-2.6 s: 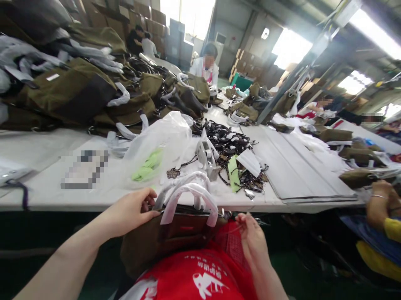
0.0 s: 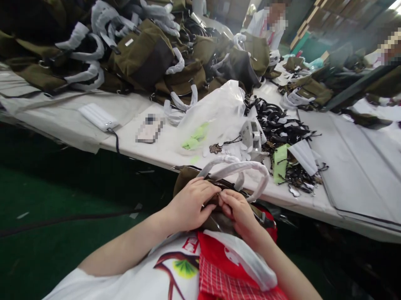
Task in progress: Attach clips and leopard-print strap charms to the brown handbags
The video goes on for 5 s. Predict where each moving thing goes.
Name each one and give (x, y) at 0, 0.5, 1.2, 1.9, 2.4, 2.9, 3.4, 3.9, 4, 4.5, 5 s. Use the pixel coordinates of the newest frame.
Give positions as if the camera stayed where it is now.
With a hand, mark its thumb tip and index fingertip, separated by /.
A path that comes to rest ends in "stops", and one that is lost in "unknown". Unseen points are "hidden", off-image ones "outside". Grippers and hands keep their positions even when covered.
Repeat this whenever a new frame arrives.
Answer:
left hand: (213, 203)/(222, 195) (213, 188)/(217, 189) (211, 184)/(213, 188) (210, 183)/(214, 187) (210, 183)/(213, 187) (204, 188)/(209, 188) (201, 190)/(206, 191) stops
right hand: (221, 193)/(222, 204) (224, 192)/(222, 202) (215, 193)/(215, 205) (213, 193)/(218, 204) (213, 191)/(214, 202) (210, 191)/(208, 201) (209, 193)/(209, 205) (209, 193)/(209, 205) (209, 194)/(209, 206) (208, 193)/(209, 205) (206, 191)/(207, 203)

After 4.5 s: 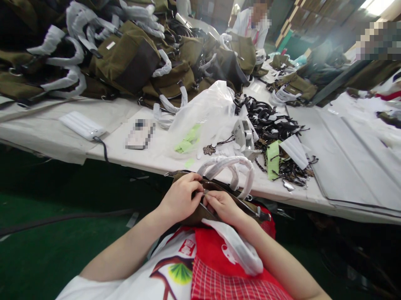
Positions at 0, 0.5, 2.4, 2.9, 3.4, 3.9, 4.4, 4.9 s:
brown handbag with white-wrapped handles: (210, 205) (209, 203) hidden hidden (237, 200) (231, 215) (224, 212) (226, 216)
coiled dark strap with metal clips: hidden hidden hidden hidden (268, 135) (212, 155) (217, 151) (229, 154)
left hand: (199, 193)/(202, 195) (198, 192)/(201, 197) (281, 129)/(276, 127) (274, 140)/(271, 135) (275, 141)/(277, 135) (211, 167)/(216, 162) (224, 162)/(219, 154) (233, 150)/(231, 150)

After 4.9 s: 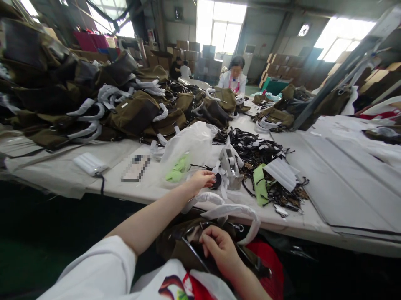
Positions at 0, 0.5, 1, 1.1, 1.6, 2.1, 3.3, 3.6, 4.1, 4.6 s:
brown handbag with white-wrapped handles: (204, 246) (200, 239) (201, 239) (201, 238) (194, 237) stops
coiled dark strap with metal clips: (215, 180) (212, 179) (214, 186) (214, 189) (205, 191) (204, 191) (204, 189) stops
left hand: (215, 176)/(214, 176) (194, 167)/(194, 164) (206, 182)/(202, 182) (201, 194)/(204, 193) (186, 211)/(196, 203) (192, 207)/(193, 215) (199, 216)/(200, 222) (197, 220)/(201, 225) (197, 220)/(202, 223) (196, 219)/(204, 218)
right hand: (202, 234)/(201, 244) (198, 235)/(198, 244) (208, 223)/(204, 229) (208, 220)/(203, 225) (196, 212)/(192, 219) (195, 215)/(194, 223) (204, 223)/(200, 222) (203, 224)/(198, 225) stops

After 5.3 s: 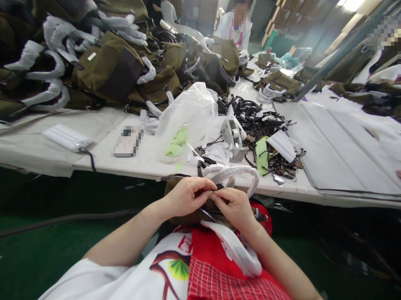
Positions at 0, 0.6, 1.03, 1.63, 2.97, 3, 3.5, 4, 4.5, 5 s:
brown handbag with white-wrapped handles: (206, 210) (206, 209) (203, 209) (201, 206) (193, 210) (194, 210) (194, 207) (196, 204) (197, 207) (196, 198)
coiled dark strap with metal clips: (206, 164) (206, 165) (205, 165) (203, 164) (208, 196) (209, 195) hidden hidden hidden hidden
left hand: (207, 193)/(216, 192) (209, 196)/(217, 196) (210, 197)/(215, 196) (207, 197)/(213, 198) (188, 190)/(190, 185) (186, 190)/(189, 184) (181, 184)/(181, 172) (174, 174)/(170, 167) (174, 177)/(174, 168) (210, 193)/(219, 180)
right hand: (214, 196)/(209, 199) (214, 199)/(214, 206) (212, 201)/(213, 207) (210, 199)/(213, 203) (219, 205)/(216, 208) (219, 204)/(217, 208) (208, 208)/(206, 202) (242, 214)/(236, 188) (230, 191)/(230, 179) (234, 190)/(233, 181)

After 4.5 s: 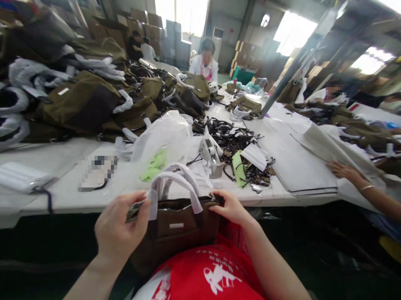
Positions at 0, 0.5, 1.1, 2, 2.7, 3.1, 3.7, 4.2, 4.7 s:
brown handbag with white-wrapped handles: (175, 233) (176, 223) (173, 223) (173, 224) (168, 224) stops
leopard-print charm with braided cord: hidden hidden hidden (276, 165) (223, 209) (222, 209) (221, 211) (230, 266) (207, 234)
left hand: (148, 203)/(147, 194) (193, 215)/(200, 199) (192, 205)/(195, 188) (194, 205)/(195, 187) (221, 213)/(222, 213) (220, 214)/(220, 215) (220, 214)/(226, 215) (225, 242)/(226, 245) (211, 211)/(209, 220)
right hand: (211, 208)/(210, 196) (215, 207)/(214, 198) (230, 183)/(228, 184) (280, 166)/(273, 164) (258, 194)/(252, 193) (255, 194)/(250, 194) (222, 215)/(221, 210) (232, 244)/(234, 251) (219, 214)/(215, 224)

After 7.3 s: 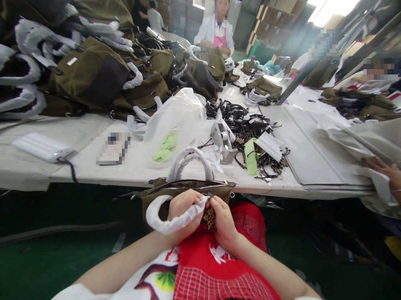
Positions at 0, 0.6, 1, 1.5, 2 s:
leopard-print charm with braided cord: (209, 217) (208, 214) (213, 213) (212, 211) (203, 199)
left hand: (203, 201)/(200, 208) (203, 194)/(196, 201) (202, 196)/(196, 204) (201, 191)/(196, 194) (186, 185)/(186, 182)
right hand: (209, 199)/(209, 208) (210, 197)/(209, 208) (207, 195)/(204, 206) (210, 196)/(204, 202) (217, 187)/(221, 171)

